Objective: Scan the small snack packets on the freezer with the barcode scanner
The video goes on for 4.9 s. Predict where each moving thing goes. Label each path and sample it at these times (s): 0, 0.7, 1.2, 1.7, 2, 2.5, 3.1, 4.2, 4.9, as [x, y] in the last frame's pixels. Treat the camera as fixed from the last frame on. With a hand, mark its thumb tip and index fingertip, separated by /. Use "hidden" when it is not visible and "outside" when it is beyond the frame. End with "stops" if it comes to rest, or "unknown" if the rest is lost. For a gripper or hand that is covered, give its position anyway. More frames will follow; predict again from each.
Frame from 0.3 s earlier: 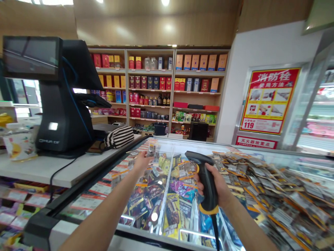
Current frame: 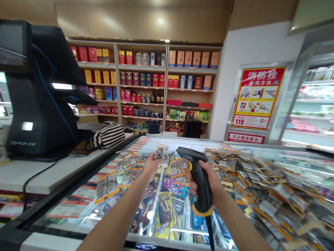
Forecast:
black and yellow barcode scanner: [200, 181] [203, 184] [212, 175] [225, 165] [222, 166] [216, 169] [201, 178] [212, 172] [210, 174]
small orange-edged snack packet: [162, 153] [154, 150] [159, 148] [178, 162] [192, 161] hidden hidden hidden hidden
left hand: [160, 156]/[161, 155] [153, 148]/[153, 147] [158, 148]/[159, 148] [180, 161]/[176, 158] [196, 170]/[187, 160] [181, 164]/[179, 160] [143, 169]/[141, 169] unknown
right hand: [199, 163]/[190, 169] [199, 164]/[189, 169] [209, 158]/[199, 162] [229, 155]/[220, 157] [224, 155]/[215, 156] [218, 157]/[208, 158] [199, 163]/[191, 166] [213, 158]/[203, 161] [210, 159]/[202, 163]

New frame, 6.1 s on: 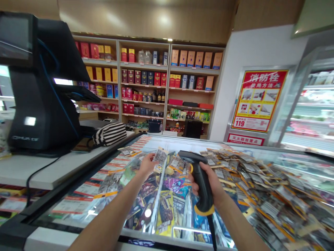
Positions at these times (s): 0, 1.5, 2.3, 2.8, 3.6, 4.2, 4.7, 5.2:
black and yellow barcode scanner: [201, 183] [205, 178] [193, 187] [194, 192] [217, 173] [206, 176] [202, 179] [204, 181]
small orange-edged snack packet: hidden [111, 178] [144, 165] [149, 151] [186, 158] hidden hidden hidden
left hand: [159, 161]/[159, 156] [123, 170]/[120, 166] [140, 153]/[139, 151] [145, 141]/[144, 141] [179, 148]/[178, 148] [150, 160]/[149, 161] unknown
right hand: [200, 165]/[191, 171] [204, 164]/[197, 170] [191, 168]/[183, 178] [189, 171]/[182, 181] [218, 158]/[209, 163] [206, 161]/[198, 168] [201, 163]/[195, 171] [202, 165]/[192, 170]

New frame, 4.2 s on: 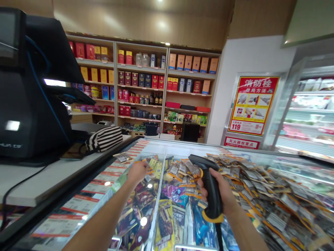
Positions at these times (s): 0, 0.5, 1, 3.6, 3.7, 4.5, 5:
black and yellow barcode scanner: [210, 187] [207, 191] [208, 193] [207, 191] [208, 190] [254, 184] [252, 187]
small orange-edged snack packet: [122, 158] [122, 158] [122, 158] hidden hidden [176, 154] [196, 168]
bunch of orange-edged snack packets: [187, 176] [187, 176] [187, 176] [187, 176] [187, 176] [187, 176] [215, 185]
right hand: [209, 171]/[202, 178] [205, 173]/[198, 181] [205, 174]/[195, 181] [207, 171]/[197, 175] [207, 171]/[197, 175] [254, 171]/[243, 172] [252, 171]/[241, 173]

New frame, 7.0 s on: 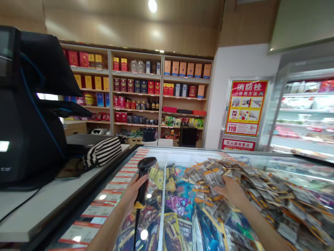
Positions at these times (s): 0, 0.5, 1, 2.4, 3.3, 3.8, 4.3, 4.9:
black and yellow barcode scanner: [142, 181] [137, 182] [145, 180] [143, 187] [136, 185] [103, 187] [70, 201] [98, 203]
small orange-edged snack packet: [215, 181] [179, 166] [190, 165] [187, 165] [185, 167] [169, 174] [132, 185] [137, 186]
left hand: [148, 176]/[148, 179] [141, 174]/[143, 179] [150, 169]/[153, 177] [149, 173]/[152, 181] [143, 169]/[147, 176] [113, 171]/[112, 183] [85, 181]/[86, 189] [110, 184]/[109, 199]
right hand: [215, 185]/[219, 180] [177, 170]/[178, 168] [187, 170]/[188, 168] [186, 171]/[187, 168] [185, 171]/[188, 166] [170, 176]/[173, 170] [144, 181]/[144, 178] [209, 171]/[211, 167]

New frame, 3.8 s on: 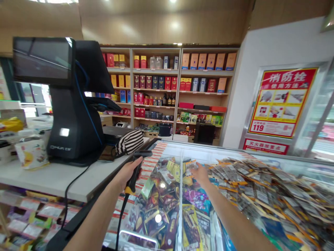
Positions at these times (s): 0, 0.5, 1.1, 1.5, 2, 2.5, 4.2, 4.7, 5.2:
black and yellow barcode scanner: [136, 171] [113, 177] [134, 183] [158, 186] [161, 189] [154, 191] [178, 177] [177, 178] [146, 172]
small orange-edged snack packet: [190, 167] [159, 173] [163, 174] stops
small orange-edged snack packet: hidden hidden hidden hidden hidden [243, 188] hidden [223, 163] [202, 169]
left hand: [143, 158]/[142, 168] [122, 164]/[122, 170] [142, 169]/[142, 181] [166, 172]/[166, 185] [170, 175]/[169, 187] [164, 177]/[163, 186] [182, 165]/[186, 174] [181, 167]/[183, 175] [153, 160]/[153, 170]
right hand: [189, 170]/[192, 164] [165, 171]/[165, 168] [232, 170]/[234, 166] [233, 177]/[234, 172] [238, 176]/[241, 179] [251, 188]/[241, 183] unknown

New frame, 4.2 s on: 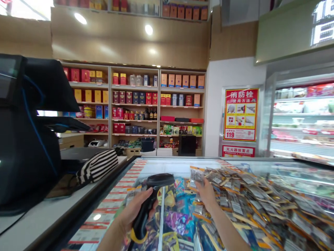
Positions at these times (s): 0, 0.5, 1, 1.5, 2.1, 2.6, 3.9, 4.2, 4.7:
black and yellow barcode scanner: [148, 204] [146, 206] [108, 206] [51, 249] outside [132, 214] outside [114, 250] [115, 250]
small orange-edged snack packet: hidden [198, 177] [178, 187] [144, 192] [148, 201] [148, 201] hidden hidden hidden
left hand: [153, 187]/[158, 198] [151, 191]/[154, 200] [119, 188]/[119, 201] [77, 216]/[74, 235] [109, 218]/[103, 239] [142, 195]/[143, 212] [126, 222]/[133, 235] [126, 220]/[130, 238] [129, 217]/[133, 235]

